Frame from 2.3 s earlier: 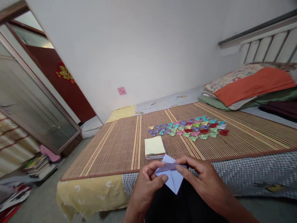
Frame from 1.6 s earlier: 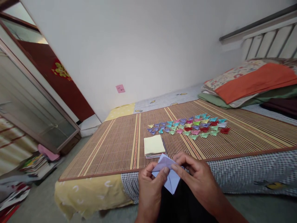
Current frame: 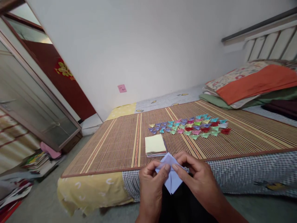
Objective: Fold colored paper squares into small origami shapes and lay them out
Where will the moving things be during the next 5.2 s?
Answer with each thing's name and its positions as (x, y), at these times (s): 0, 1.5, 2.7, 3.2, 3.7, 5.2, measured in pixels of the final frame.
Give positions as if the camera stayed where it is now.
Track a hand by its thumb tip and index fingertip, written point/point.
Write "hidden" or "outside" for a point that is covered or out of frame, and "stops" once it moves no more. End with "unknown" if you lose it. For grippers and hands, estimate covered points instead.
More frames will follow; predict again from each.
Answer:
lavender origami paper: (170, 173) (174, 176) (173, 180) (174, 181) (171, 179) (167, 183)
left hand: (171, 164)/(166, 171) (173, 165)/(166, 174) (175, 171)/(170, 174) (175, 173)/(169, 176) (172, 168)/(167, 172) (171, 174)/(163, 177)
right hand: (173, 163)/(178, 172) (173, 163)/(182, 174) (171, 167)/(180, 177) (171, 168)/(181, 177) (170, 166)/(176, 169) (170, 174)/(175, 182)

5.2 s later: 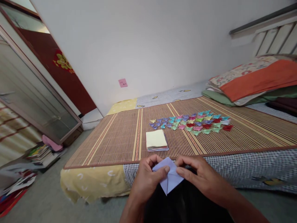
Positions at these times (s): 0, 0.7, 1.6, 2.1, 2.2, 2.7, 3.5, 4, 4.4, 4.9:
lavender origami paper: (169, 175) (174, 170) (167, 174) (168, 178) (171, 182) (168, 154) (165, 157) (169, 163) (164, 162) (164, 160)
left hand: (173, 167)/(165, 170) (167, 163)/(170, 169) (171, 168)/(168, 171) (172, 175)/(164, 177) (174, 178)/(166, 180) (170, 166)/(167, 162) (166, 157)/(162, 156) (171, 165)/(167, 163) (168, 165)/(164, 168) (163, 164)/(163, 171)
right hand: (172, 167)/(176, 175) (175, 157)/(177, 164) (166, 168)/(172, 174) (174, 171)/(179, 175) (173, 172)/(173, 171) (171, 155)/(176, 162) (170, 162)/(167, 155) (174, 163)/(174, 166) (173, 164)/(174, 167) (171, 162)/(175, 169)

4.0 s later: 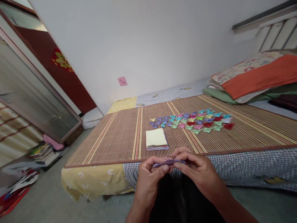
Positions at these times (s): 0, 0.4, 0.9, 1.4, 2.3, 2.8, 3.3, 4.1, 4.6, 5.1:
lavender origami paper: (169, 163) (163, 161) (163, 159) (165, 159) (167, 160) (168, 158) (168, 159) (167, 161) (167, 163) (170, 169)
left hand: (170, 165)/(167, 162) (168, 165)/(164, 168) (163, 164)/(162, 171) (164, 161)/(163, 168) (164, 159)/(161, 167) (165, 159)/(162, 165) (166, 159)/(162, 167) (173, 161)/(172, 164) (170, 161)/(170, 165) (178, 166)/(176, 174)
right hand: (174, 163)/(174, 166) (172, 163)/(174, 166) (170, 162)/(175, 169) (172, 162)/(176, 171) (175, 160)/(180, 170) (177, 158)/(182, 167) (176, 158)/(182, 169) (176, 160)/(181, 171) (176, 162)/(180, 163) (174, 163)/(175, 168)

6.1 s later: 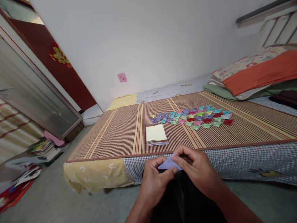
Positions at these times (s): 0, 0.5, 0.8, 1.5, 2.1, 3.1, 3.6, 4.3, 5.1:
lavender origami paper: (170, 164) (172, 164) (169, 159) (168, 157) (180, 157) (180, 160) (173, 163) (169, 157) (168, 157)
left hand: (180, 168)/(172, 174) (180, 167)/(181, 174) (175, 163)/(173, 170) (173, 159)/(172, 168) (175, 160)/(180, 167) (180, 165)/(185, 180) (176, 162)/(174, 166) (174, 161)/(174, 154) (168, 157)/(164, 157)
right hand: (172, 156)/(175, 163) (171, 155)/(175, 162) (169, 159)/(172, 166) (175, 153)/(174, 156) (177, 153)/(179, 161) (177, 152)/(179, 159) (173, 159)/(171, 160) (174, 159)/(174, 163) (174, 161)/(175, 166)

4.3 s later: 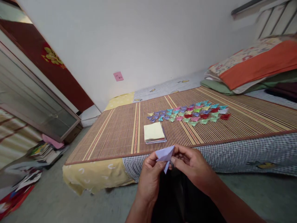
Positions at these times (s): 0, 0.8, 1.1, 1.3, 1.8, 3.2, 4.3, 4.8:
lavender origami paper: (165, 156) (164, 156) (163, 156) (164, 156) (169, 150) (164, 157) (170, 162) (174, 165)
left hand: (170, 160)/(170, 153) (164, 156)/(160, 156) (165, 158)/(163, 150) (167, 158)/(163, 152) (163, 162)/(163, 166) (161, 163)/(165, 149) (166, 169)/(164, 148) (169, 166)/(166, 144)
right hand: (170, 158)/(170, 162) (170, 160)/(172, 165) (169, 159)/(171, 163) (170, 159)/(171, 162) (176, 153)/(179, 157) (172, 159)/(167, 162) (175, 157)/(168, 157) (174, 158)/(169, 151)

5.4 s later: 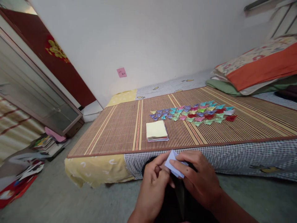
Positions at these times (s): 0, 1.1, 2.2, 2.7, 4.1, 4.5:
lavender origami paper: (174, 164) (163, 155) (169, 161) (168, 164) (168, 164) (168, 160)
left hand: (173, 164)/(173, 151) (158, 149)/(162, 145) (165, 152)/(168, 150) (169, 156)/(170, 167) (170, 154)/(166, 165) (165, 150)/(163, 162)
right hand: (182, 166)/(169, 164) (173, 156)/(172, 160) (169, 156)/(169, 161) (172, 155)/(171, 159) (170, 160)/(176, 169) (165, 167)/(168, 173)

